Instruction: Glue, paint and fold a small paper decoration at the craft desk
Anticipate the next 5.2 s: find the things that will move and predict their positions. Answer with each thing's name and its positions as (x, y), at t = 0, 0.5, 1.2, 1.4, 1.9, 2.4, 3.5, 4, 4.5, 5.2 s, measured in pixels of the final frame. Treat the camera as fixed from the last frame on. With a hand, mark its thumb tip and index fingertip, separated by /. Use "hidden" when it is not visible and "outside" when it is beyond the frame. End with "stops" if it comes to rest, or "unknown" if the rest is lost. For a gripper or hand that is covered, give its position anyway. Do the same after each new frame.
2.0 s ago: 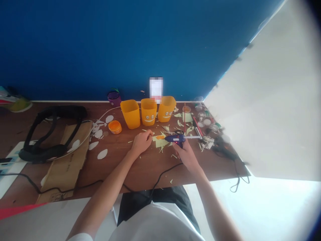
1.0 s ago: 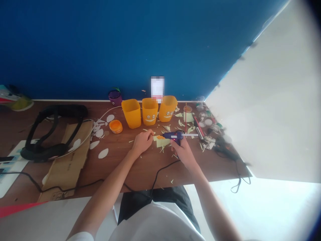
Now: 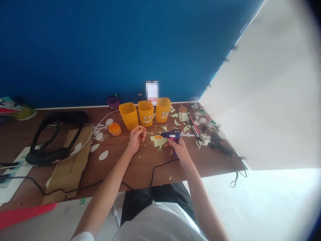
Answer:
blue hot glue gun: (173, 135) (175, 137) (177, 136) (177, 136) (177, 137) (176, 136) (168, 134) (173, 137) (164, 137) (150, 138)
left hand: (143, 130)/(144, 131) (148, 134)/(146, 129) (146, 139)/(146, 132) (149, 139)/(149, 133) (151, 134)/(148, 131) (147, 134)/(145, 127) (134, 127)/(140, 125) (139, 129)/(143, 128) (169, 151)/(173, 142) (155, 145)/(156, 139)
right hand: (169, 138)/(171, 138) (171, 140)/(174, 140) (174, 140)/(176, 139) (174, 140)/(176, 139) (174, 140)/(176, 140) (174, 140)/(175, 139) (161, 137)/(170, 131) (168, 143)/(173, 139) unknown

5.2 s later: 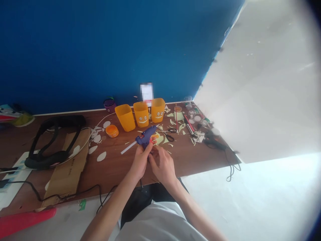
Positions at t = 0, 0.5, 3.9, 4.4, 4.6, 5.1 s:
blue hot glue gun: (146, 137) (158, 140) (85, 152) stops
red paintbrush: (177, 116) (177, 116) (177, 116) (183, 113) (186, 112) (195, 107)
left hand: (150, 143)/(152, 138) (160, 155)/(155, 139) (141, 139)/(140, 140) (163, 147)/(163, 148) (161, 147)/(161, 145) (151, 144)/(151, 146)
right hand: (153, 156)/(152, 148) (154, 154)/(154, 151) (163, 133)/(160, 132) (177, 114)/(177, 109) (178, 116)/(176, 110) (189, 114)/(186, 112)

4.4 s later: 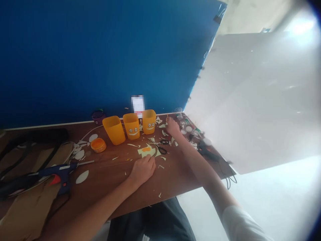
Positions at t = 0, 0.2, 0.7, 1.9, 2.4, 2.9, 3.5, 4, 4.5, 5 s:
red paintbrush: (175, 124) (178, 122) (185, 118) (173, 135) stops
left hand: (154, 162)/(155, 163) (153, 161)/(153, 158) (141, 158)/(141, 160) (140, 159)/(143, 158) stops
right hand: (168, 125)/(168, 120) (170, 127)/(168, 121) (180, 125)/(177, 123) (167, 134)/(166, 139) (163, 137)/(165, 142) (163, 137)/(166, 144) stops

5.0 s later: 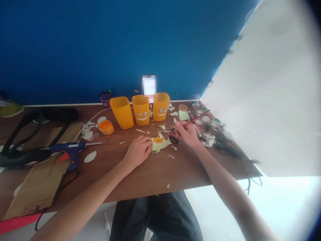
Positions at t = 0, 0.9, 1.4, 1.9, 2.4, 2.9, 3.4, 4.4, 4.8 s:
left hand: (150, 145)/(154, 145) (149, 145)/(154, 145) (149, 145)/(154, 145) (150, 145)/(154, 145) (150, 145)/(155, 145) (148, 144)/(153, 143) (153, 147)/(151, 141) (149, 142)/(150, 136) (140, 141)/(137, 130)
right hand: (176, 123)/(179, 133) (176, 122)/(178, 131) (178, 120)/(179, 129) (181, 118)/(181, 128) (179, 120)/(179, 129) (178, 121)/(178, 130) (176, 128)/(175, 135) (177, 123)/(176, 132) (176, 123)/(176, 132)

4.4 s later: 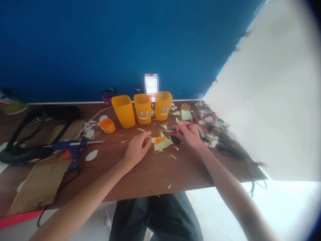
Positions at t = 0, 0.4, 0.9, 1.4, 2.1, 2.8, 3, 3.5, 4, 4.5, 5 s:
red paintbrush: (192, 125) (190, 125) (191, 123) (192, 123) (193, 122) (194, 122) (194, 122) (194, 122) (197, 120) (194, 122) (194, 121)
left hand: (151, 141)/(151, 136) (141, 141)/(139, 129) (161, 133)/(166, 133) (166, 130)/(165, 133) (148, 139)/(157, 140) (153, 137)/(153, 140) (150, 133)/(146, 141) (147, 134)/(148, 136) (156, 141)/(159, 138) (156, 140)/(155, 140) (160, 141)/(159, 141)
right hand: (179, 123)/(178, 132) (178, 123)/(179, 132) (178, 123)/(178, 130) (179, 123)/(178, 129) (181, 121)/(180, 129) (183, 120)/(182, 128) (183, 120)/(182, 128) (183, 120)/(182, 128) (187, 118)/(187, 126) stops

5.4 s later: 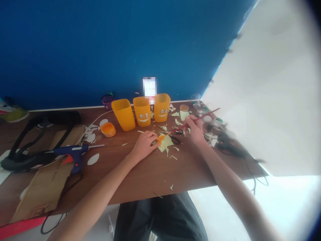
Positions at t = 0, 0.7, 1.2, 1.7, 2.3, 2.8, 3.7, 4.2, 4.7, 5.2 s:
red paintbrush: (195, 120) (193, 120) (194, 120) (194, 120) (197, 119) (211, 117) (184, 112) (184, 115) stops
left hand: (160, 143)/(159, 143) (159, 142)/(159, 139) (158, 142)/(157, 142) (159, 141)/(157, 142) (157, 139)/(155, 140) (156, 139)/(155, 140) (156, 138)/(155, 140) (155, 137)/(154, 139) stops
right hand: (186, 117)/(186, 126) (186, 117)/(186, 126) (185, 118)/(186, 126) (186, 117)/(186, 125) (194, 113)/(194, 119) (203, 111)/(198, 115) (185, 121)/(182, 112) (176, 124)/(169, 119) (164, 132)/(162, 133) (164, 134)/(164, 138)

